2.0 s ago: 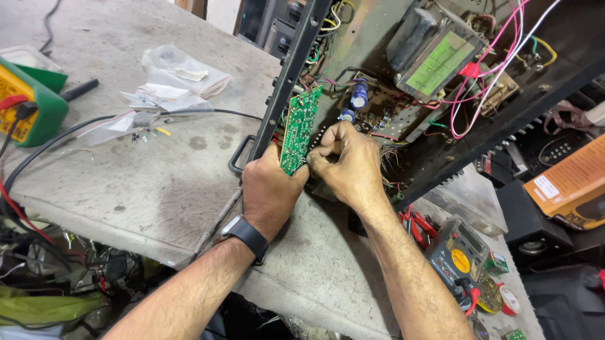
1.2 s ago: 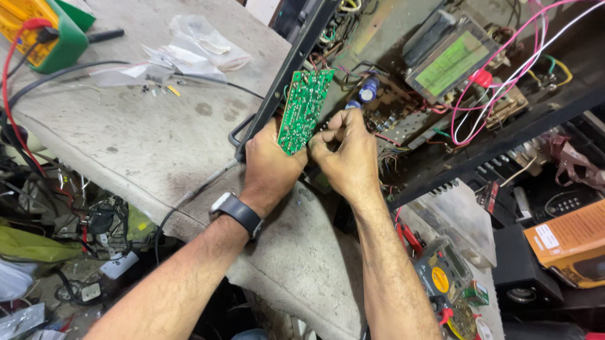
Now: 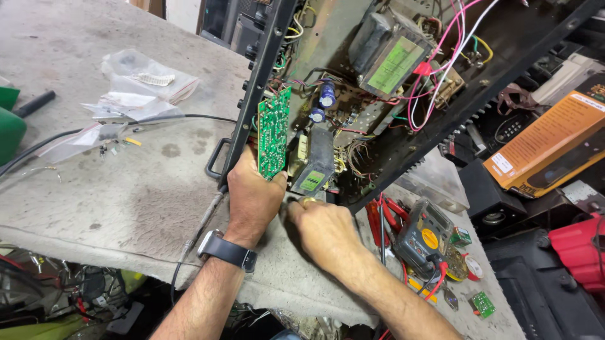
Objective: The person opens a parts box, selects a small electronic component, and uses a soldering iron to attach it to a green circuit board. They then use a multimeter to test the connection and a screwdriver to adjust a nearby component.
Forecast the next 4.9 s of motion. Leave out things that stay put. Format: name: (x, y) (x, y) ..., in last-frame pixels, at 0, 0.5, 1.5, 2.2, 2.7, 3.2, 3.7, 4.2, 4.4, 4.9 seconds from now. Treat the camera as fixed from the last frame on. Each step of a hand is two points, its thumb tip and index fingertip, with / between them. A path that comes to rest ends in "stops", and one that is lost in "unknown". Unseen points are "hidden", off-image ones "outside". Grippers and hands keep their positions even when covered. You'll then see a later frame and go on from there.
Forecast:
left hand: (284, 171)/(268, 155) (283, 171)/(270, 154) (289, 171)/(274, 155) (286, 161)/(268, 150) (284, 162)/(264, 146) (286, 164)/(263, 145) (287, 162)/(264, 148) stops
right hand: (305, 222)/(302, 216) (295, 229)/(291, 224) (302, 159)/(301, 151) (293, 156)/(293, 148) (293, 158)/(292, 153) (293, 157)/(292, 149) (292, 156)/(293, 149) (316, 185)/(323, 153) (380, 226)/(388, 195) (483, 310)/(504, 296)

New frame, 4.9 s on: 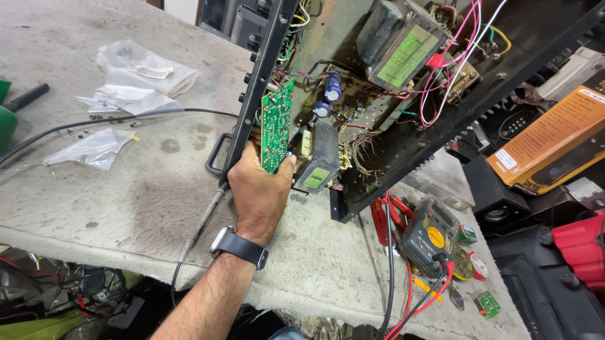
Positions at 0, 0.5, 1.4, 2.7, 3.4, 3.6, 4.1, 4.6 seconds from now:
soldering iron with blue-grey handle: hidden hidden (374, 146) (393, 130) (531, 180) (419, 150) (365, 132) (355, 130)

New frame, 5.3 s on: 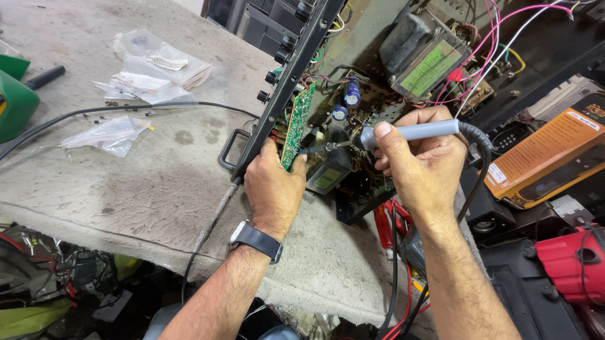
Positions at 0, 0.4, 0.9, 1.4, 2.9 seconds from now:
soldering iron with blue-grey handle: (375, 138) (371, 135) (368, 130) (366, 125) (353, 131)
right hand: (384, 125)/(401, 126) (377, 124)/(397, 126) (372, 116)/(391, 120) (369, 113)/(389, 114) (356, 135)/(377, 117)

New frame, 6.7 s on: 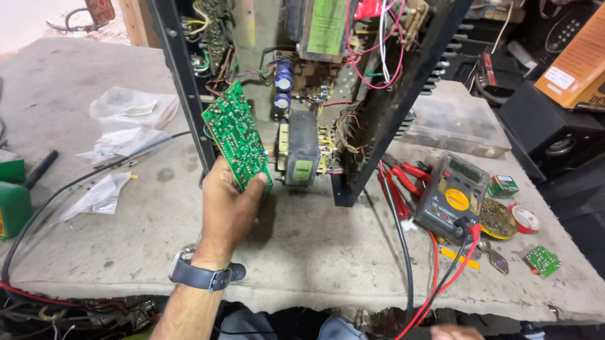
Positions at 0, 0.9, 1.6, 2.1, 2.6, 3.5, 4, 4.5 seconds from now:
right hand: (432, 315)/(447, 312) (269, 158)/(263, 150) (272, 162)/(267, 151) (266, 163)/(271, 157) (266, 164)/(272, 160) (435, 263)/(476, 255) unknown

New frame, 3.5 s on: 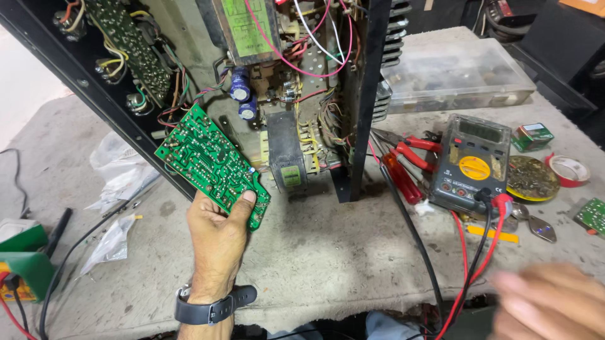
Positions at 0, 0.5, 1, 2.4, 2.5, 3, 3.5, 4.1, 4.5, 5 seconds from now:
large green circuit board: (211, 164) (212, 163) (217, 157) (222, 153) stops

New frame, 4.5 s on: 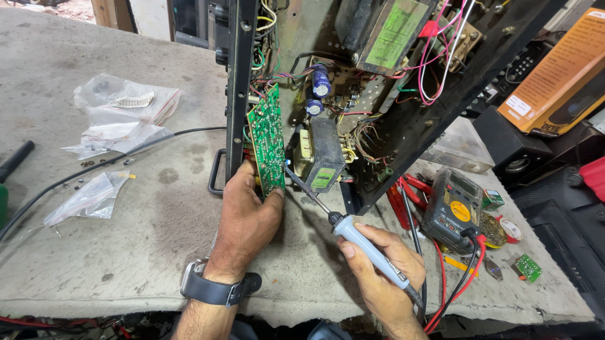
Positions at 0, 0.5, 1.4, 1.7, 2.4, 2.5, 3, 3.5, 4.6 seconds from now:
large green circuit board: (267, 141) (268, 140) (268, 140) (268, 140) (267, 140) (267, 141) (265, 142) (269, 134) (283, 137)
soldering iron with blue-grey handle: (347, 229) (347, 231) (346, 231) (349, 234) (376, 248) (382, 256) (387, 263) (416, 258) (403, 137)
left hand: (280, 188)/(281, 173) (279, 189)/(282, 173) (277, 190)/(278, 176) (278, 189)/(280, 174) (281, 189)/(282, 171) (281, 189)/(283, 170) (286, 187)/(283, 161) (289, 169)/(286, 149) (294, 156)/(283, 149)
right hand: (347, 247)/(358, 227) (346, 248)/(359, 229) (347, 248)/(358, 229) (350, 249)/(360, 230) (379, 266)/(389, 248) (386, 273)/(396, 254) (395, 282)/(402, 261) (440, 279)/(439, 257) (422, 111)/(412, 137)

